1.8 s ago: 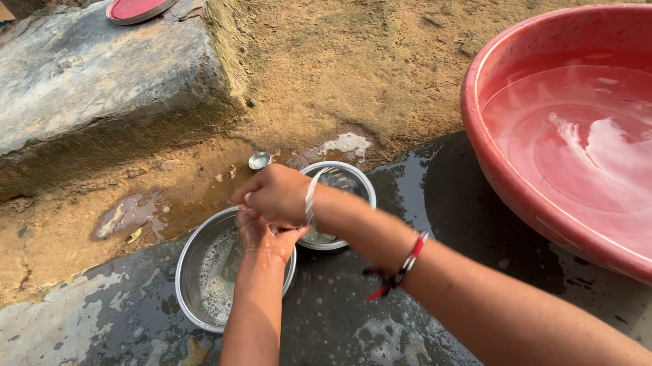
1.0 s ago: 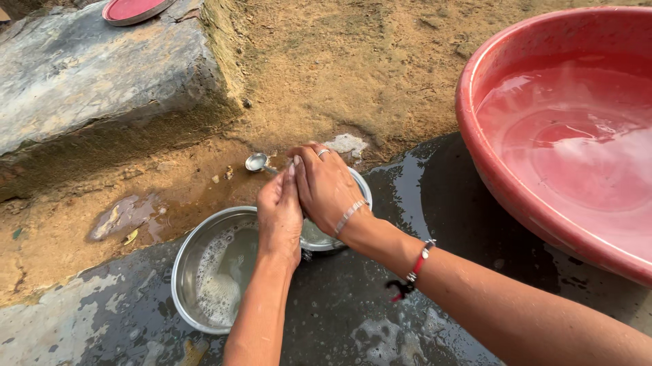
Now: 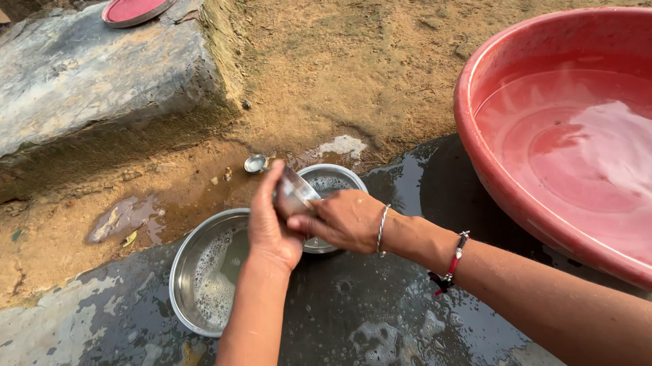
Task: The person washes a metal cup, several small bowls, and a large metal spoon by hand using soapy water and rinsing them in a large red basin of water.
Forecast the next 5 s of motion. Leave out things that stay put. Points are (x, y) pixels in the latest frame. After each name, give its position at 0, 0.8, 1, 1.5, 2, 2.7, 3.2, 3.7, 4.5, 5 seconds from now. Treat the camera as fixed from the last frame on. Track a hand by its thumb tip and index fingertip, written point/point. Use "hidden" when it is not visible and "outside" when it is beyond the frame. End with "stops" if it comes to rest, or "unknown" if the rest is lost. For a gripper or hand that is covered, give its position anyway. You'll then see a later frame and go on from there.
small steel bowl: (294, 195) (279, 180) (297, 170) (249, 198) (274, 187) (256, 193) (299, 208) (305, 223) (275, 201) (297, 188)
left hand: (273, 169)/(289, 176) (246, 163)/(268, 152) (285, 167)/(293, 153) (243, 187)/(289, 187) (244, 164)/(266, 157) (213, 178)/(247, 175) (280, 178)/(295, 173) (277, 199)/(280, 173) (263, 219)/(255, 189) (289, 158)/(274, 160)
right hand: (292, 228)/(306, 217) (285, 223)/(284, 212) (287, 165)/(274, 161) (273, 223)/(263, 211) (269, 215)/(273, 209) (279, 240)/(259, 224) (286, 165)/(304, 157) (307, 195)/(312, 186) (294, 232)/(282, 190) (314, 151)/(304, 156)

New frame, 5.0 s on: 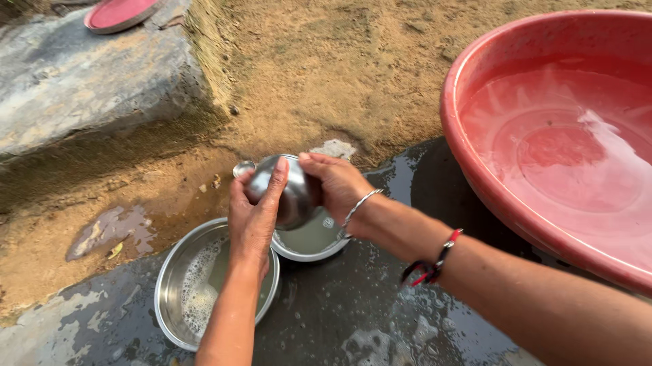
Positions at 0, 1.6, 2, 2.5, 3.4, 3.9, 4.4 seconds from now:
small steel bowl: (284, 192) (341, 169) (320, 165) (322, 175) (116, 334) outside outside
left hand: (275, 163)/(261, 165) (350, 200)/(360, 196) (322, 203)/(347, 186) (297, 176)/(306, 170) (123, 313)/(138, 293) outside outside
right hand: (301, 154)/(292, 160) (481, 126)/(480, 131) (350, 132)/(336, 146) (336, 166)/(322, 166) (136, 350)/(126, 289) outside outside

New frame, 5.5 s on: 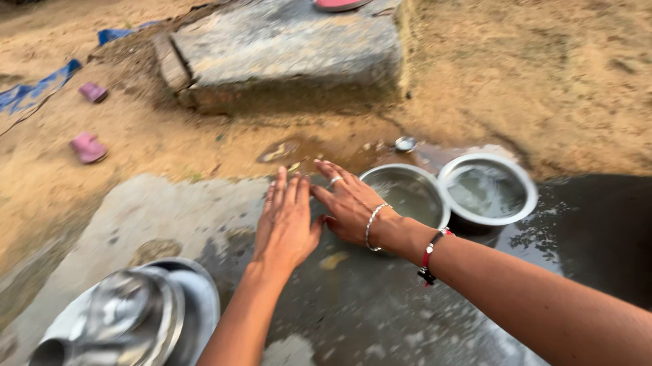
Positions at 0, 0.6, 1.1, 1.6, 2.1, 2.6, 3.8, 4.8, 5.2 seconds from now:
long steel ladle: (410, 147) (410, 147) (410, 147) (410, 147) (410, 147) (410, 147) (410, 147) (410, 147) (427, 144)
left hand: (320, 218)/(300, 176) (447, 209)/(435, 174) (442, 215)/(437, 191) (431, 213)/(435, 177) (415, 167)/(396, 160) (430, 156)/(424, 147) (407, 165)/(406, 169) (398, 175)/(410, 161) (398, 161)/(403, 162)
right hand: (328, 221)/(312, 183) (461, 196)/(459, 161) (490, 177)/(491, 168) (478, 196)/(478, 184) (456, 182)/(453, 177) (443, 178)/(438, 169) (422, 165)/(416, 156) (433, 178)/(437, 169) (425, 160)/(426, 165)

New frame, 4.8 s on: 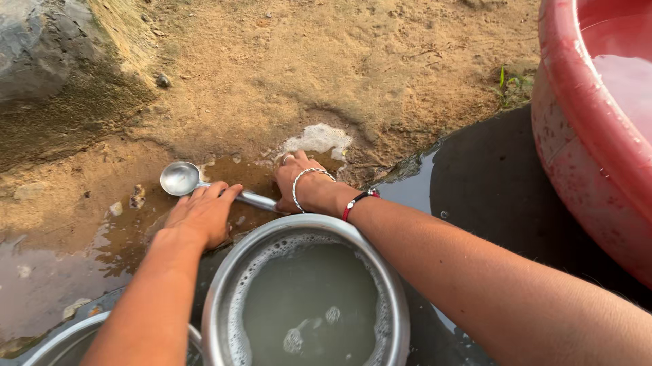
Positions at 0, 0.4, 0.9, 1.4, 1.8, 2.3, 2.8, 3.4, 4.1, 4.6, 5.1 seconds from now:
long steel ladle: (236, 194) (209, 208) (107, 152) outside outside outside outside outside outside outside outside
left hand: (222, 223)/(236, 187) (211, 199)/(225, 192) (58, 207)/(14, 183) outside/(72, 354) outside outside outside outside outside outside outside
right hand: (277, 211)/(280, 188) (248, 193)/(258, 193) (163, 157)/(159, 174) outside (285, 257)/(278, 270) outside/(74, 350) (244, 350)/(254, 333) (241, 321)/(209, 346) (232, 275)/(242, 238) outside unknown

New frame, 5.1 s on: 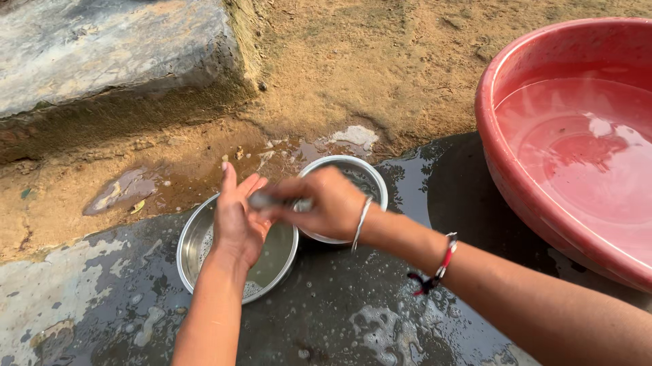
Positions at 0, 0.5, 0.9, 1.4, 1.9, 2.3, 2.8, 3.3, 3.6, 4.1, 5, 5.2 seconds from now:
long steel ladle: (262, 200) (245, 157) (239, 176) (236, 208) (249, 200) (256, 179) (249, 201) (261, 158) (262, 159) (263, 159) (244, 148) (234, 147)
left hand: (238, 168)/(248, 175) (241, 157)/(275, 151) (259, 187)/(276, 182) (251, 205)/(264, 201) (242, 181)/(260, 181) (249, 181)/(261, 177) (186, 187)/(201, 179) (287, 177)/(289, 170) (300, 175)/(299, 172) (307, 180)/(294, 157) (252, 169)/(277, 161) (254, 173)/(275, 169)
right hand: (273, 212)/(264, 189) (270, 211)/(246, 199) (314, 203)/(307, 204) (286, 183)/(269, 198) (274, 230)/(272, 226) (290, 178)/(284, 190) (312, 193)/(307, 203) (298, 186)/(310, 202) (308, 170)/(318, 174) (323, 162)/(313, 182) (287, 220)/(264, 191) (295, 219)/(281, 202)

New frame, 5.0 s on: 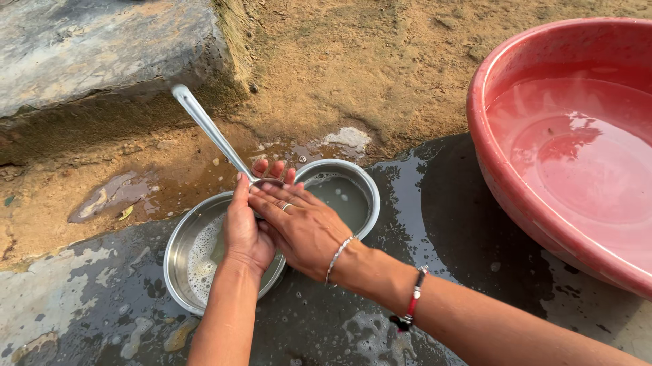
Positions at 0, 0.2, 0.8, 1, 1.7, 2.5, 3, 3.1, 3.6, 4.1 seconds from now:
long steel ladle: (228, 151) (219, 151) (239, 169) (232, 179) (222, 181) (249, 200) (264, 203) (265, 204) (243, 172) (244, 170)
left hand: (239, 172)/(264, 164) (240, 177)/(262, 172) (263, 179)/(272, 183) (257, 192)/(272, 191) (257, 198)/(259, 192) (188, 183)/(207, 176) (208, 170)/(221, 165) (189, 171)/(203, 164) (267, 186)/(270, 178) (269, 177)/(271, 168)
right hand: (274, 226)/(250, 196) (283, 223)/(269, 206) (280, 201)/(282, 199) (291, 205)/(286, 202) (250, 211)/(236, 211) (289, 213)/(287, 206) (291, 209)/(290, 219) (297, 207)/(295, 218) (317, 186)/(313, 194) (278, 188)/(269, 184)

